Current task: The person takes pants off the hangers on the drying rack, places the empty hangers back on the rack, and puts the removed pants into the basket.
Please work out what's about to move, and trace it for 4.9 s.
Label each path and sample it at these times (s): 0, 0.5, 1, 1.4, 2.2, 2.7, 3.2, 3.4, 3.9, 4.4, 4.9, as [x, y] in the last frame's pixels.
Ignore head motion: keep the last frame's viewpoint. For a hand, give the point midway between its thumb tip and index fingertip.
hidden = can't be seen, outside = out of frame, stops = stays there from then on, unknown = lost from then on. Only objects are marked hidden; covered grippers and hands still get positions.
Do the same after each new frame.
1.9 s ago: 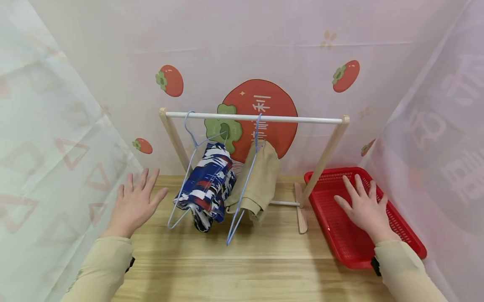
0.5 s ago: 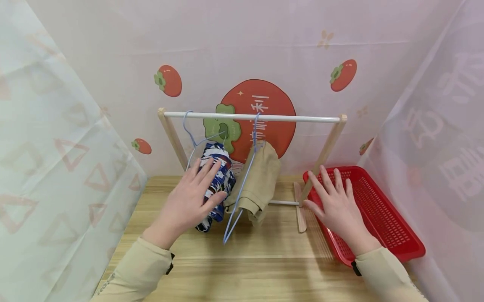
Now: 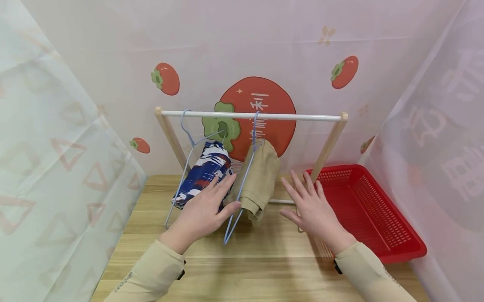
khaki pants: [259, 179] [259, 179] [256, 173] [259, 171] [264, 171] [271, 172] [276, 168] [277, 165] [279, 163] [278, 175] [283, 173]
light blue wire hanger: [254, 151] [254, 151] [255, 151] [254, 150] [252, 151] [254, 151] [251, 148] [249, 148] [248, 149] [248, 160] [249, 160]
left hand: [234, 190] [240, 196] [244, 201] [238, 203] [229, 199] [226, 209] [225, 209] [227, 209] [228, 212] [227, 220] [231, 217]
right hand: [278, 197] [256, 210] [251, 209] [249, 205] [245, 205] [244, 205] [247, 202] [248, 202] [249, 202] [246, 211] [259, 202]

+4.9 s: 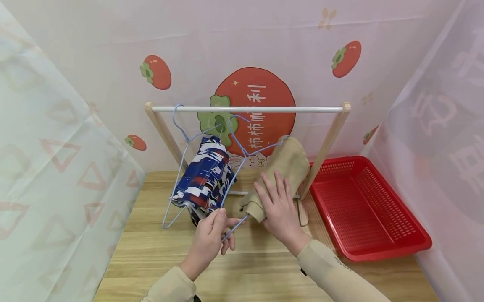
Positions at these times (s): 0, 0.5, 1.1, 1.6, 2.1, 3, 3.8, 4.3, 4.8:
khaki pants: [282, 170] [277, 172] [271, 173] [271, 173] [272, 174] [275, 180] [271, 175] stops
light blue wire hanger: [247, 156] [242, 156] [237, 153] [236, 153] [239, 155] [242, 159] [236, 152] [241, 152] [242, 153]
left hand: [229, 216] [220, 218] [217, 216] stops
right hand: [258, 199] [264, 196] [266, 199] [272, 196] [275, 189] [253, 199] [273, 193] [278, 188] [274, 186]

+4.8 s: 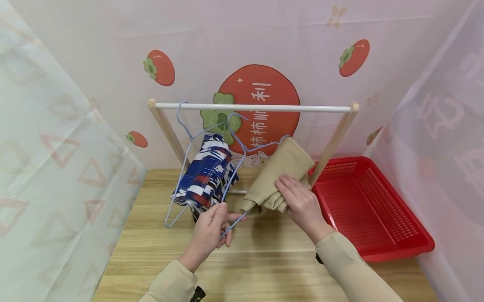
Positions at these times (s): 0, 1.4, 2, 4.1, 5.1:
khaki pants: [279, 174] [284, 176] [285, 178] [345, 203] [363, 172]
light blue wire hanger: [247, 152] [252, 151] [249, 155] [238, 143] [237, 143]
left hand: [222, 214] [225, 211] [220, 211] [213, 202] [215, 204]
right hand: [278, 186] [294, 175] [298, 172] [375, 197] [387, 162]

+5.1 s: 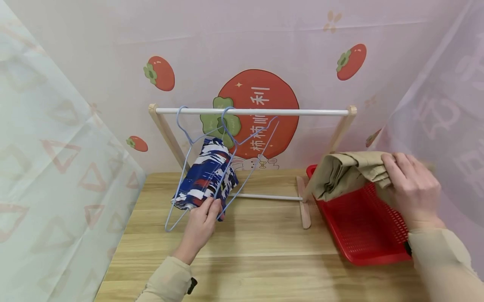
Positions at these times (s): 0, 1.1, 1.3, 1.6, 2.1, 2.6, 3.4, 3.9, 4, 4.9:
khaki pants: [361, 174] [362, 133] [358, 127] [344, 164] [351, 175] [357, 186] [357, 203] [356, 207] [357, 207] [362, 210]
left hand: [215, 207] [216, 210] [216, 211] [214, 211] [215, 212] [215, 212] [215, 212] [215, 212] [215, 212] [199, 194]
right hand: [385, 164] [391, 116] [379, 120] [357, 158] [355, 190] [351, 209] [350, 232] [348, 232] [348, 225] [322, 204]

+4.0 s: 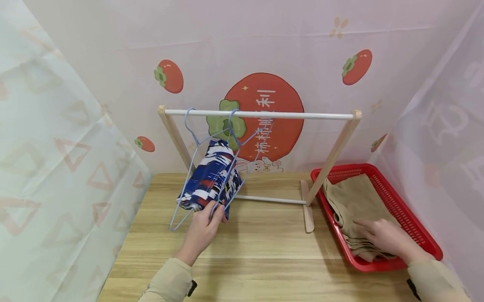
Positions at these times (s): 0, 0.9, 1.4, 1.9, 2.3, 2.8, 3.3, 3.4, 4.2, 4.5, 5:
light blue wire hanger: [240, 146] [237, 146] [236, 147] [236, 147] [236, 147] [236, 147] [236, 147] [236, 147] [251, 142] [259, 140] [267, 140]
left hand: [220, 212] [205, 194] [183, 175] [185, 176] [186, 185] [187, 191] [191, 188] [192, 187] [189, 192] [187, 195] [185, 194]
right hand: [352, 229] [326, 207] [309, 208] [286, 207] [258, 201] [237, 198] [219, 194] [217, 194] [220, 192] [225, 192] [229, 193]

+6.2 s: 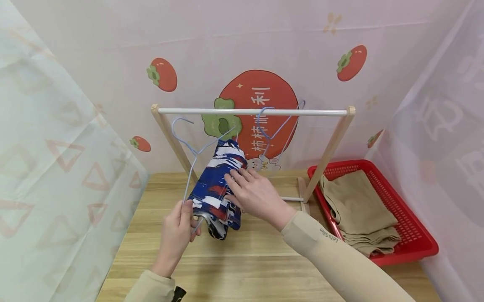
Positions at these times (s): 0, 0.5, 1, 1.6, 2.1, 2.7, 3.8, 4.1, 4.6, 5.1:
blue, white and red patterned pants: [217, 185] [226, 175] [227, 176] [228, 180] [231, 185] [229, 189] [227, 197] [227, 198] [229, 201] [236, 200]
light blue wire hanger: [197, 154] [199, 154] [200, 154] [198, 154] [201, 159] [196, 164] [194, 167] [195, 168] [201, 169] [208, 171]
left hand: [187, 211] [191, 209] [194, 209] [194, 209] [195, 212] [191, 217] [186, 221] [187, 222] [189, 224] [193, 227]
right hand: [222, 187] [208, 207] [200, 218] [207, 221] [219, 218] [215, 224] [235, 231] [240, 230] [246, 228] [250, 221]

